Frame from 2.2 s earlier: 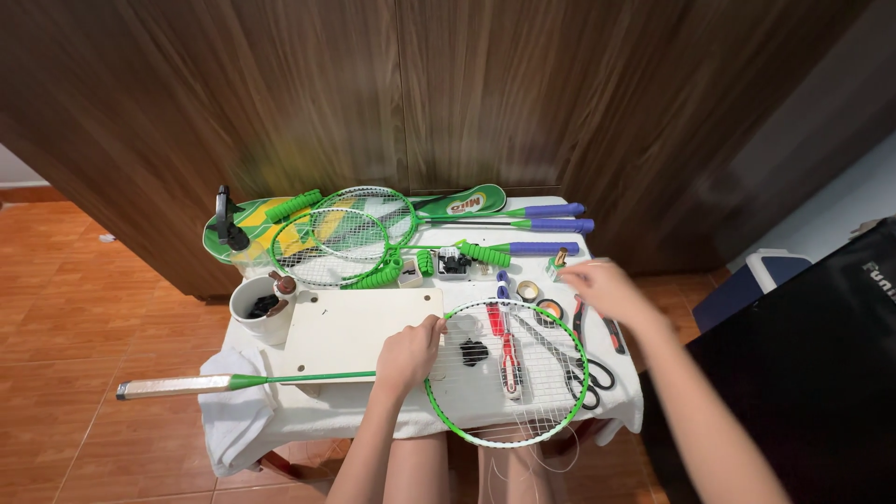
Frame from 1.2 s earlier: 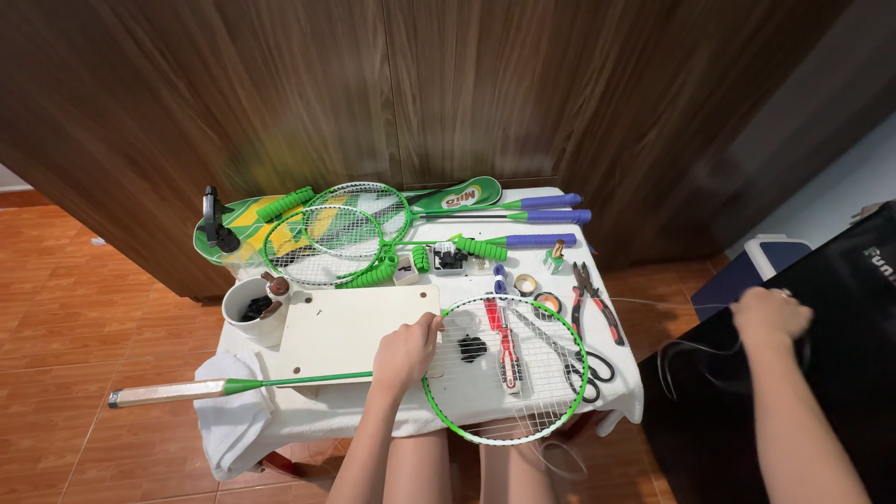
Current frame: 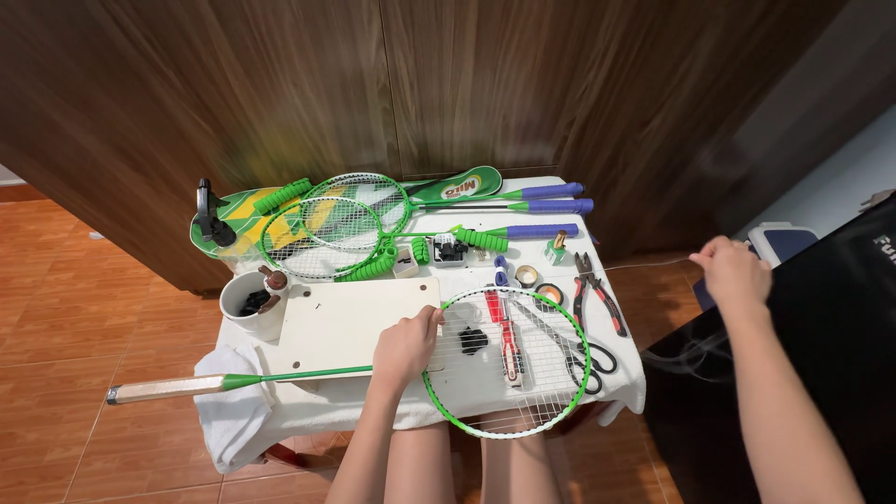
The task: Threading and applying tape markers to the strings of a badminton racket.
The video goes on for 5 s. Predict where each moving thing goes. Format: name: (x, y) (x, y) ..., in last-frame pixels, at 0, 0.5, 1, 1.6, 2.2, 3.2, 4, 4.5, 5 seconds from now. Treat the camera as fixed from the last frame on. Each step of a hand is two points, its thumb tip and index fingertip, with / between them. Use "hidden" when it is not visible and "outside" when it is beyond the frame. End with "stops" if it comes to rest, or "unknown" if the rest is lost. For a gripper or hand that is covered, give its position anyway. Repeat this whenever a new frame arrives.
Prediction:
thin white racket string: (686, 259) (493, 284) (494, 274) (519, 257) (515, 254) (514, 255) (515, 254) (502, 269) (512, 258)
left hand: (438, 312)/(436, 323) (439, 314)/(436, 324) (438, 313)/(435, 321) (438, 315)/(434, 321) (491, 378)/(506, 363) (490, 349)/(507, 334) (488, 343)/(508, 330) (454, 312)/(448, 285) (433, 323)/(450, 290)
right hand: (688, 256)/(710, 260) (500, 279)/(494, 287) (493, 271)/(492, 276) (521, 244)/(519, 258) (518, 239)/(514, 256) (516, 241)/(512, 257) (520, 238)/(504, 244) (504, 257)/(493, 270) (524, 254)/(510, 254)

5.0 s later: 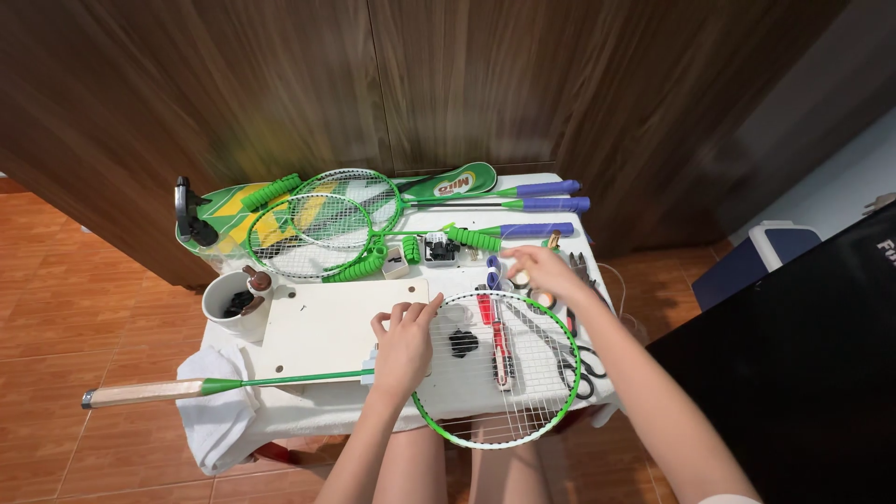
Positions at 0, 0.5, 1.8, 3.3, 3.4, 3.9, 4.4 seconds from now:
thin white racket string: (504, 262) (487, 277) (482, 286) (483, 301) (482, 303) (476, 309) (469, 318)
left hand: (421, 332)/(438, 297) (423, 326)/(426, 294) (451, 310)/(485, 296) (442, 317)/(481, 308) (442, 319)/(481, 308) (440, 325)/(474, 311) (438, 334)/(474, 320)
right hand: (517, 257)/(502, 257) (490, 278)/(489, 276) (483, 283)/(484, 283) (484, 305)/(488, 303) (490, 300)/(486, 301) (477, 314)/(489, 306) (474, 323)/(473, 322)

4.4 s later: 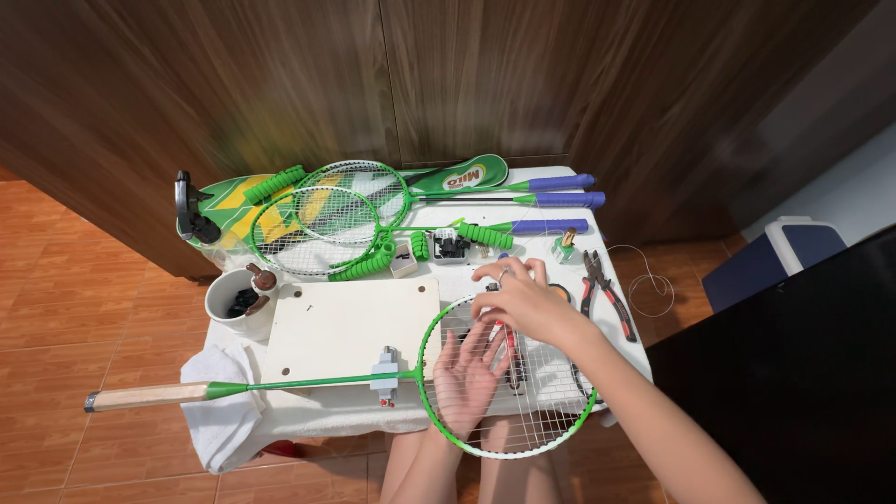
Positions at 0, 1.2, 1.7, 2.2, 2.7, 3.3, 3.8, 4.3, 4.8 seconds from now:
thin white racket string: (480, 316) (482, 323) (481, 328) (470, 338) (469, 337) (480, 335) (478, 338) (479, 340) (458, 351)
left hand: (448, 331)/(485, 318) (446, 338)/(484, 328) (442, 352)/(476, 330) (441, 352)/(474, 339) (441, 350)/(477, 338) (440, 352)/(477, 339) (439, 358)/(472, 336) (439, 369)/(470, 343) (432, 363)/(468, 347)
right hand: (486, 322)/(486, 321) (484, 333)/(492, 326) (486, 333)/(488, 327) (473, 343)/(477, 341) (472, 342)/(478, 341) (487, 344)/(486, 344) (483, 349)/(492, 344) (488, 347)/(493, 343) (463, 361)/(463, 356)

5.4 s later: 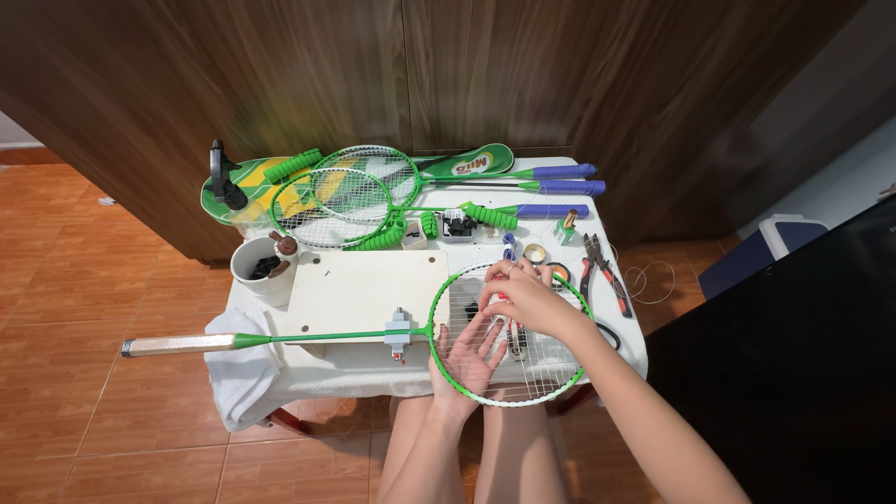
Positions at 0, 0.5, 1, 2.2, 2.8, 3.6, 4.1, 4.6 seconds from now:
thin white racket string: (483, 309) (483, 312) (482, 314) (490, 323) (485, 326) (485, 336) (479, 338) (468, 353)
left hand: (441, 327)/(483, 314) (441, 328)/(485, 316) (442, 336)/(479, 318) (437, 342)/(484, 325) (442, 350)/(480, 329) (440, 350)/(483, 337) (433, 359)/(475, 342) (429, 360)/(474, 351)
right hand: (487, 315)/(486, 313) (484, 320)/(492, 316) (483, 322)/(492, 315) (495, 330)/(493, 328) (486, 332)/(490, 326) (489, 342)/(492, 338) (483, 342)/(488, 338) (473, 354)/(475, 356)

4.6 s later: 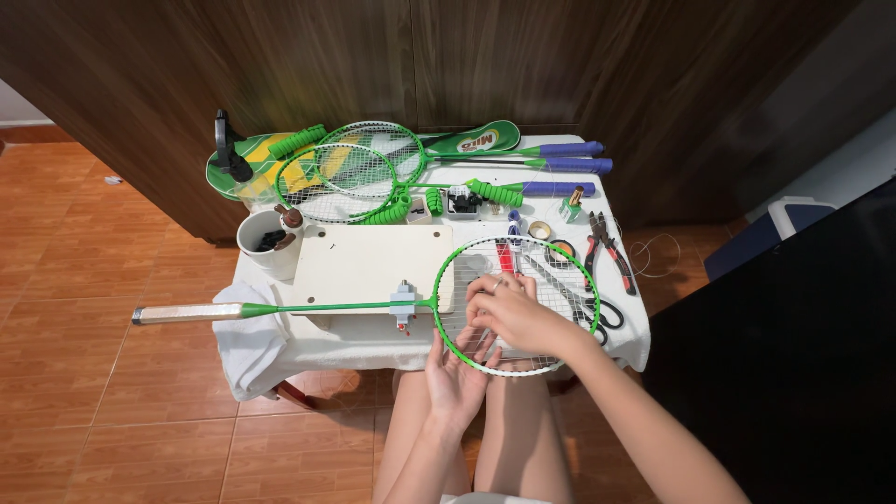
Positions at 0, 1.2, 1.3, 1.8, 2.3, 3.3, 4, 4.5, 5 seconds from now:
thin white racket string: (472, 322) (469, 335) (469, 336) (476, 335) (480, 335) (491, 352) (490, 366) (522, 378) (535, 396)
left hand: (434, 329)/(478, 322) (436, 338)/(474, 332) (435, 338)/(475, 331) (440, 341)/(480, 334) (434, 352)/(479, 341) (450, 357)/(492, 348) (457, 362)/(498, 361) (481, 376)/(511, 375) (540, 404)/(548, 410)
right hand: (477, 322)/(479, 325) (473, 335)/(478, 333) (475, 336)/(480, 337) (480, 340)/(489, 335) (483, 338)/(486, 331) (494, 361)/(503, 352) (517, 362)/(499, 362) (536, 379)/(532, 379) (564, 413)/(544, 411)

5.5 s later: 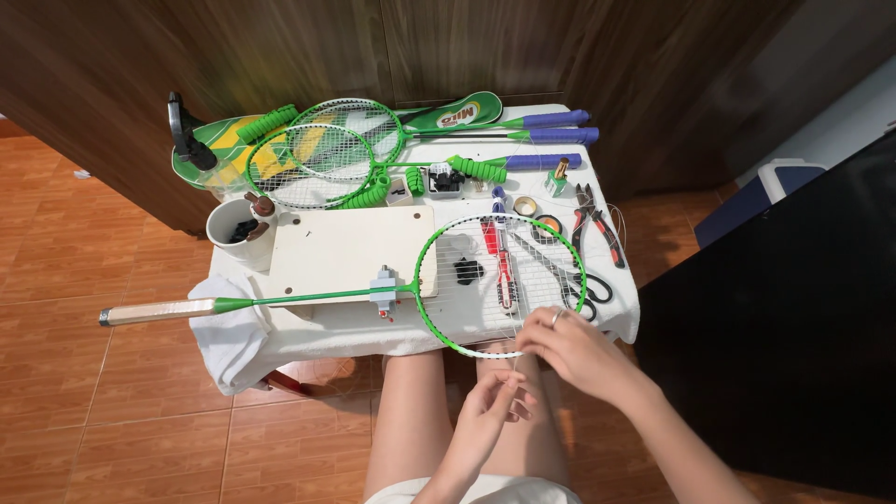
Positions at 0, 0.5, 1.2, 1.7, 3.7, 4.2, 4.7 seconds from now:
thin white racket string: (515, 363) (512, 349) (512, 350) (514, 347) (505, 363) (527, 365) (546, 367)
left hand: (513, 383)/(523, 384) (505, 377)/(516, 380) (515, 366)/(522, 369) (516, 367)/(518, 370) (491, 361)/(506, 369) stops
right hand: (531, 348)/(527, 344) (532, 325)/(523, 326) (528, 338)/(523, 340) (528, 326)/(523, 326) (519, 376)/(506, 372) unknown

